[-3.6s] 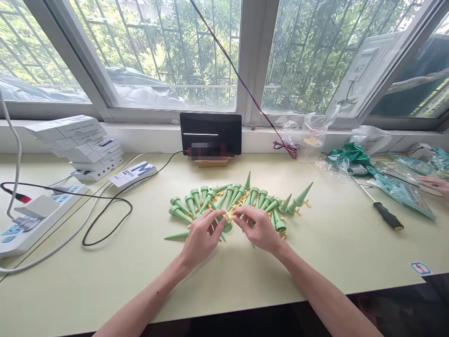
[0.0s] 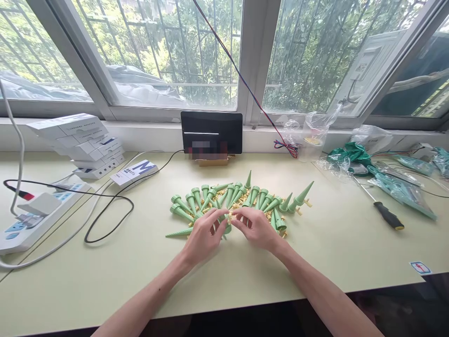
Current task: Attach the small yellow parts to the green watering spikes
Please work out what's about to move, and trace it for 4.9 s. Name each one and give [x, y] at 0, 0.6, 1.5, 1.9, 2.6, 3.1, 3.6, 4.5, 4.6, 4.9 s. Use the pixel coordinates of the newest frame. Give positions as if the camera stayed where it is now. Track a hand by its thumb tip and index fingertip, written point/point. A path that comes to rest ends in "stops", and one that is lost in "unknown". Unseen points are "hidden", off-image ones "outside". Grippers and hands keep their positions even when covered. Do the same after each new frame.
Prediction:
left hand: [226, 221]/[232, 213] [226, 222]/[232, 215] [226, 221]/[232, 213] [227, 223]/[232, 215] [232, 226]/[232, 213] stops
right hand: [233, 221]/[229, 218] [233, 221]/[238, 229] [234, 222]/[233, 223] [234, 220]/[245, 230] [235, 219]/[232, 217] [236, 218]/[235, 224] [236, 217]/[233, 221] [236, 217]/[242, 228] [236, 217]/[238, 227] [235, 220]/[232, 224]

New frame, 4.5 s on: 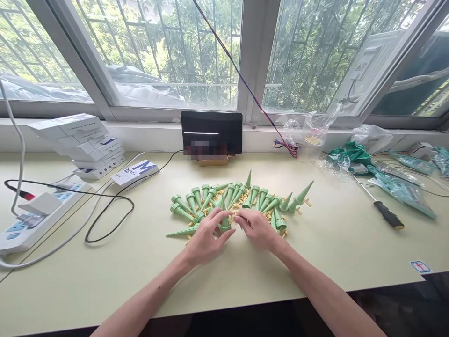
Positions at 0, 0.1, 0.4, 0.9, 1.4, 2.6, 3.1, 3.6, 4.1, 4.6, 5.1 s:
right hand: [236, 216]/[242, 228] [236, 217]/[238, 226] [235, 220]/[232, 223] [235, 221]/[230, 219] [236, 221]/[239, 228] [235, 220]/[234, 225] [235, 219]/[236, 227] [233, 218]/[230, 217] [236, 218]/[233, 219] [238, 220]/[237, 223] [240, 215]/[238, 216]

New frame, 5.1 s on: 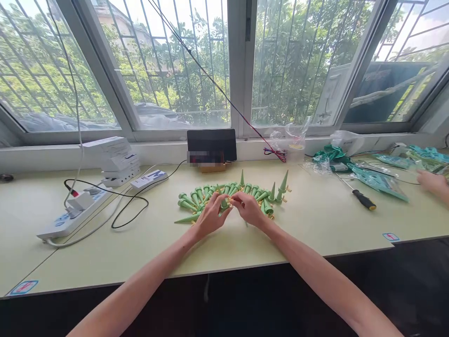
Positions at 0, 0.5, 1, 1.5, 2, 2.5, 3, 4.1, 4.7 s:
green watering spike: [224, 203] [227, 196] [225, 197] [226, 196] [228, 193] [234, 197] [256, 183] [289, 170] [290, 171]
left hand: [230, 207]/[230, 197] [233, 203]/[232, 194] [231, 205]/[230, 196] [232, 205]/[228, 188] [232, 202]/[228, 186] [235, 206]/[237, 193] [231, 204]/[233, 197] [234, 211]/[226, 220] [236, 211]/[226, 221]
right hand: [232, 200]/[231, 203] [235, 196]/[234, 199] [233, 198]/[232, 199] [234, 197]/[233, 198] [237, 193]/[233, 197] [233, 195]/[235, 197] [253, 182]/[254, 184] [286, 168]/[289, 172] [285, 169]/[289, 171]

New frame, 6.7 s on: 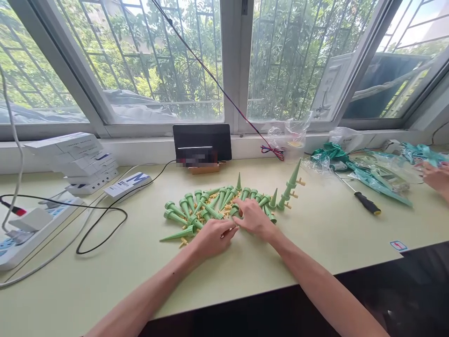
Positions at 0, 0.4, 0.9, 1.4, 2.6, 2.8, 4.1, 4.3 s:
green watering spike: [235, 213] [240, 218] [228, 216] [224, 211] [209, 201] [210, 201] [213, 204] [213, 204]
small yellow valve part: hidden hidden hidden hidden [235, 208] [235, 207] [227, 213] [227, 214]
left hand: [236, 228]/[229, 238] [233, 224]/[230, 233] [230, 219]/[234, 209] [226, 214]/[231, 209] [213, 198]/[215, 196] [213, 200]/[214, 197] [217, 202]/[218, 199] [217, 202]/[219, 199]
right hand: [235, 217]/[231, 206] [234, 208]/[231, 198] [232, 203]/[238, 205] [230, 207]/[232, 216] [236, 204]/[236, 208] [236, 204]/[236, 207] [230, 215]/[230, 217] [231, 214]/[232, 219]

